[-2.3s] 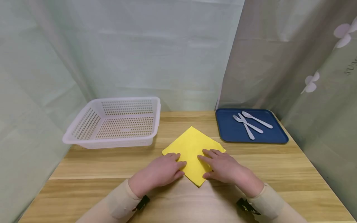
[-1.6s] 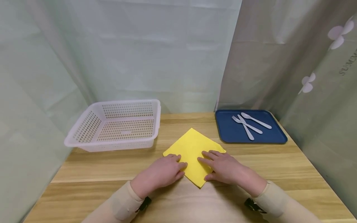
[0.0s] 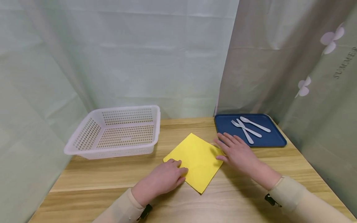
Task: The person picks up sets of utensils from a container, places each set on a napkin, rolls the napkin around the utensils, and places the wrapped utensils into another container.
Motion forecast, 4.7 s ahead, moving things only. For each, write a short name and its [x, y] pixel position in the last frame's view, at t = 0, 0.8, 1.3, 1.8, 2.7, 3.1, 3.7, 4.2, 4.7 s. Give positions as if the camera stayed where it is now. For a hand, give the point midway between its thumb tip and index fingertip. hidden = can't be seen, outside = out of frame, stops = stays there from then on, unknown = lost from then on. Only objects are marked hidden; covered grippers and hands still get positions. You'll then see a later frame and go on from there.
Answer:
right hand: [210, 149] [220, 142] [225, 137] [230, 134] [237, 132] [239, 131] [240, 130] [240, 131] [245, 131]

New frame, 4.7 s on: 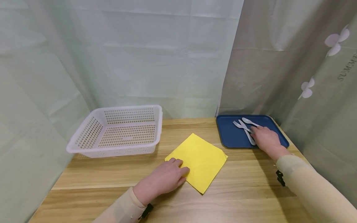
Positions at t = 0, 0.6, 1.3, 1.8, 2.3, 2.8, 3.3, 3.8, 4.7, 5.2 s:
white plastic fork: [246, 128] [246, 128] [246, 129] [246, 128] [246, 129] [245, 128] [243, 127] [238, 127] [227, 128] [222, 130]
right hand: [247, 132] [248, 130] [248, 130] [249, 133] [247, 133] [247, 133] [244, 132] [238, 132] [227, 134] [221, 135]

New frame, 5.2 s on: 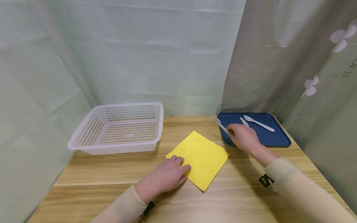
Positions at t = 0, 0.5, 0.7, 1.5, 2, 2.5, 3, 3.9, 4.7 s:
white plastic fork: [225, 129] [218, 130] [215, 131] [208, 135] [204, 138] [201, 142] [200, 147] [199, 148] [197, 148]
right hand: [222, 134] [215, 135] [212, 136] [205, 140] [201, 142] [198, 146] [196, 150] [195, 149] [193, 153]

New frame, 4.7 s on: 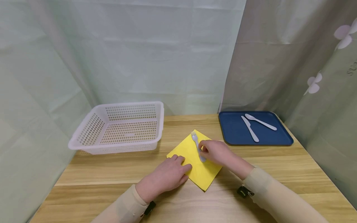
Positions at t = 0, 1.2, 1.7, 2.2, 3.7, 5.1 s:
right hand: [194, 153] [192, 158] [192, 156] [191, 156] [189, 155] [196, 140]

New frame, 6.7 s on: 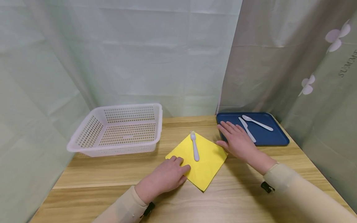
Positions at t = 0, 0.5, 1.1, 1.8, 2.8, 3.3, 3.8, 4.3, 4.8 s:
right hand: [212, 134] [217, 133] [222, 131] [227, 129] [232, 130] [234, 130] [236, 131] [237, 132] [241, 136]

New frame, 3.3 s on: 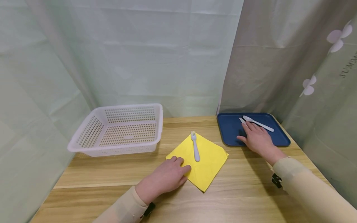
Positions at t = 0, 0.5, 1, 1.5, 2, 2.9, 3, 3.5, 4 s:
white plastic knife: [242, 120] [242, 120] [242, 120] [242, 120] [247, 130] [246, 130] stops
right hand: [235, 131] [237, 131] [238, 132] [242, 137] [244, 138] [248, 136] stops

